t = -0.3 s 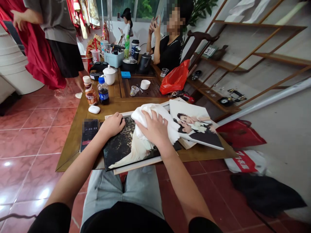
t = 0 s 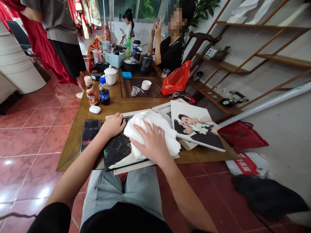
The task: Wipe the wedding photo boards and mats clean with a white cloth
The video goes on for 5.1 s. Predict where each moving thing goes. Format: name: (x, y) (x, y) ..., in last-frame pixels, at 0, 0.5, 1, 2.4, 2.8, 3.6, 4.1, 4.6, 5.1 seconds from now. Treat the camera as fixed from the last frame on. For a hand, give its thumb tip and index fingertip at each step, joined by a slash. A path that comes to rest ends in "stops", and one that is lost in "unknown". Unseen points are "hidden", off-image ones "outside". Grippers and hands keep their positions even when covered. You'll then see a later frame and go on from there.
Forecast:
white cloth: (152, 133) (139, 147) (164, 145) (137, 148) (167, 143) (160, 137) (148, 131) (156, 124) (156, 122)
right hand: (132, 138)/(134, 125) (119, 162)/(119, 143) (143, 150)/(146, 136) (114, 164)/(117, 144) (145, 143)/(149, 132) (139, 139)/(143, 127) (129, 136)/(132, 124) (137, 126)/(142, 115) (138, 124)/(142, 113)

